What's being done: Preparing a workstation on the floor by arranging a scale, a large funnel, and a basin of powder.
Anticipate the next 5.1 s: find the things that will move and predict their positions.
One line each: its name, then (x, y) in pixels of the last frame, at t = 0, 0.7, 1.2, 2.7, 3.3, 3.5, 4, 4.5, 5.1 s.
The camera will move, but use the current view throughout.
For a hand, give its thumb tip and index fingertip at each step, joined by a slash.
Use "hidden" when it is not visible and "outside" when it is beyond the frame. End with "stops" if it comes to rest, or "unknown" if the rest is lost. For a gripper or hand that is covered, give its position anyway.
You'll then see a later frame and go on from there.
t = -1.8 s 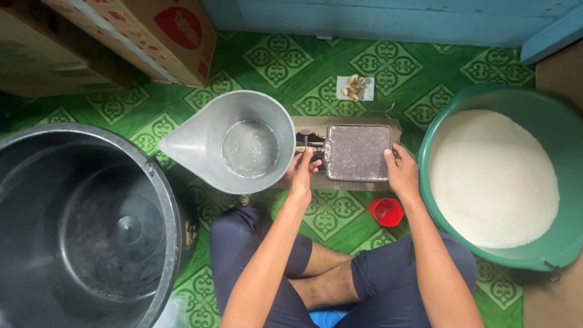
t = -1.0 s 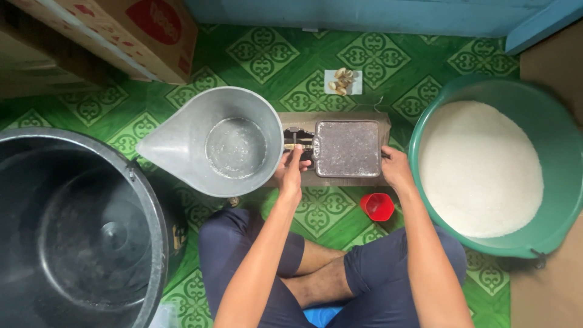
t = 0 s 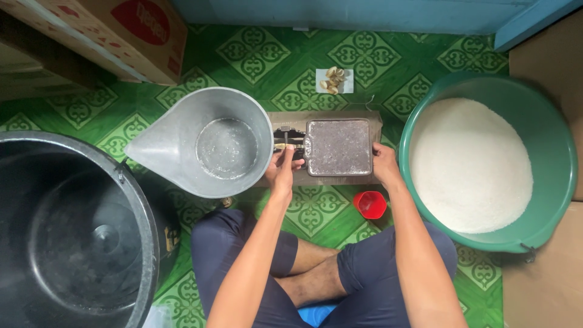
left hand: (291, 146)/(290, 150) (292, 145)/(290, 149) (292, 146)/(292, 149) (311, 243)/(309, 247) (318, 243)/(313, 242) stops
right hand: (358, 152)/(359, 149) (360, 142)/(373, 134) (370, 138)/(373, 128) (374, 136)/(380, 127) (362, 140)/(376, 121) (329, 155)/(343, 126) (315, 165)/(326, 137) stops

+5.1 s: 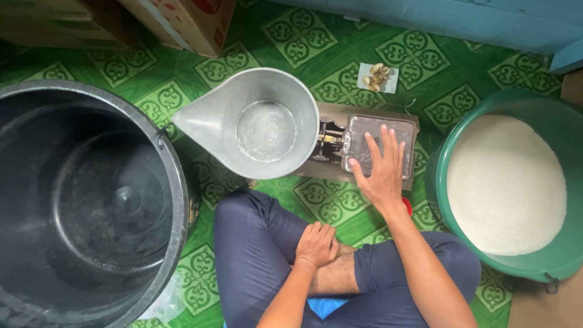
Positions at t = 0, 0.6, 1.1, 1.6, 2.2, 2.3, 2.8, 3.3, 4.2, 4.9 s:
gray metal funnel-shaped scale pan: (256, 124) (256, 124) (256, 124) (264, 125) (259, 125) (259, 125) (261, 121) (370, 109) outside (512, 221)
left hand: (334, 239)/(331, 236) (293, 201)/(301, 201) (239, 168)/(224, 157) (243, 165)/(233, 156) (241, 165)/(231, 155) (241, 165)/(230, 154) (238, 166)/(229, 154) (304, 203)/(283, 172) (483, 212)/(483, 217) (461, 259)/(459, 263)
right hand: (351, 160)/(366, 136) (334, 196)/(337, 178) (314, 99)/(325, 89) (316, 95)/(321, 112) (313, 93)/(319, 114) (314, 93)/(320, 113) (316, 89)/(322, 109) (475, 113)/(451, 123) outside (524, 261)/(513, 242)

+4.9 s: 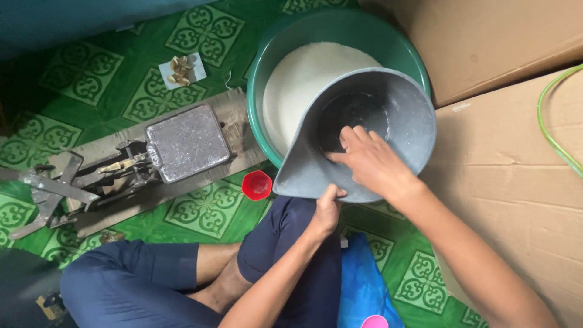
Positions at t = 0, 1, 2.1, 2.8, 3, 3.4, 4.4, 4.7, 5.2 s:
gray metal funnel-shaped scale pan: (363, 135) (360, 120) (354, 91) (334, 74) (334, 74) (314, 63) (282, 50) (254, 70) (240, 153)
left hand: (343, 191)/(347, 196) (336, 167)/(332, 162) (295, 113)/(278, 61) (287, 109)/(275, 74) (287, 107)/(276, 72) (276, 101)/(261, 68) (232, 93)/(217, 62) (202, 115)/(192, 89) (118, 203)/(135, 222)
right hand: (358, 171)/(338, 160) (364, 142)/(358, 149) (337, 112)/(332, 94) (311, 120)/(314, 105) (319, 119)/(319, 109) (349, 128)/(348, 125) (362, 131)/(376, 133) (357, 127)/(381, 114) (362, 185)/(344, 164)

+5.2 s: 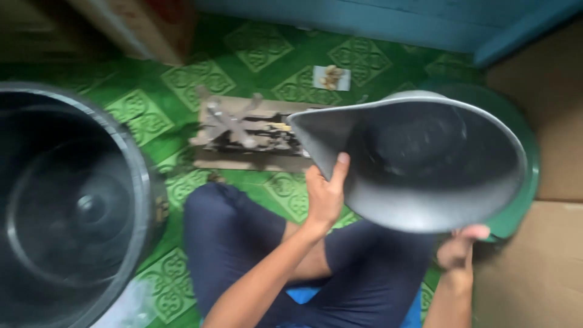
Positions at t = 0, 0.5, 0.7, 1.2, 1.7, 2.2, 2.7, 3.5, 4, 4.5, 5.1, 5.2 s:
gray metal funnel-shaped scale pan: (421, 162) (377, 226) (407, 222) (397, 215) (398, 221) (400, 220) (395, 215) (271, 112) (243, 111) (234, 112) (237, 114) (231, 114)
left hand: (345, 156)/(338, 175) (327, 227)/(325, 215) (304, 202)/(308, 184) (262, 147)/(263, 148) (261, 144)/(263, 150) (257, 144)/(259, 151) (262, 146)/(262, 142) (245, 158)/(245, 150) (256, 165)/(256, 164) (254, 163)/(253, 169) (257, 166)/(258, 161) (251, 161)/(253, 154)
right hand: (485, 232)/(463, 209) (406, 264)/(419, 272) (430, 271)/(432, 244) (413, 262)/(418, 221) (421, 265)/(425, 227) (421, 266)/(426, 228) (421, 261)/(424, 224) (316, 132)/(313, 121) (257, 111)/(269, 114) (237, 109)/(261, 113) (229, 99)/(260, 108) (223, 98)/(257, 108)

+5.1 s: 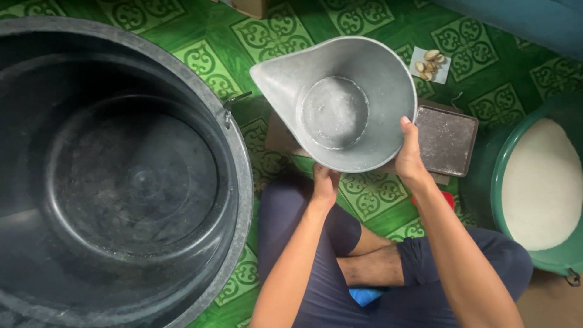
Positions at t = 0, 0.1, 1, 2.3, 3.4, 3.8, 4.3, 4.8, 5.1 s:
gray metal funnel-shaped scale pan: (344, 104) (342, 105) (317, 97) (312, 96) (329, 100) (332, 99) (324, 97) (333, 99) (338, 100)
left hand: (337, 160)/(340, 155) (336, 155)/(339, 147) (323, 154)/(324, 140) (323, 155)/(329, 149) (335, 169)/(317, 148) (350, 151)/(308, 132) (336, 156)/(301, 130) (349, 151)/(307, 129) (351, 147)/(305, 131)
right hand: (395, 106)/(393, 109) (392, 105)/(391, 109) (482, 194)/(477, 181) (460, 190)/(476, 174) (457, 189)/(479, 171) (455, 188)/(469, 167) stops

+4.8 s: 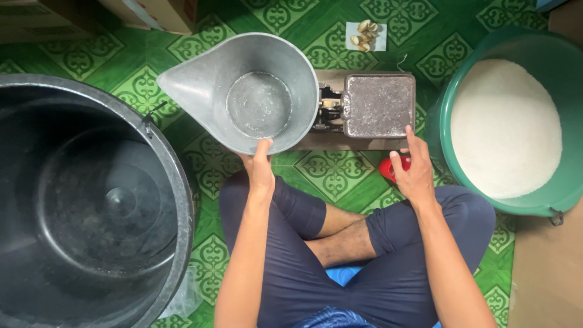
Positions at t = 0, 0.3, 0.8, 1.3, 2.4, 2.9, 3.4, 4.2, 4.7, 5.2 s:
left hand: (274, 139)/(238, 127) (269, 134)/(231, 129) (269, 140)/(225, 134) (267, 144)/(228, 138) (267, 148)/(233, 139) (263, 149)/(232, 140) (262, 149)/(232, 140) (245, 175)/(241, 152) (352, 214)/(339, 210) (350, 213)/(340, 212)
right hand: (395, 155)/(408, 128) (395, 155)/(409, 128) (394, 155)/(410, 127) (394, 155)/(409, 128) (394, 155)/(410, 128) (394, 155)/(410, 128) (394, 155)/(410, 127) (412, 137)/(429, 114) (409, 111)/(421, 94) (406, 112)/(417, 96)

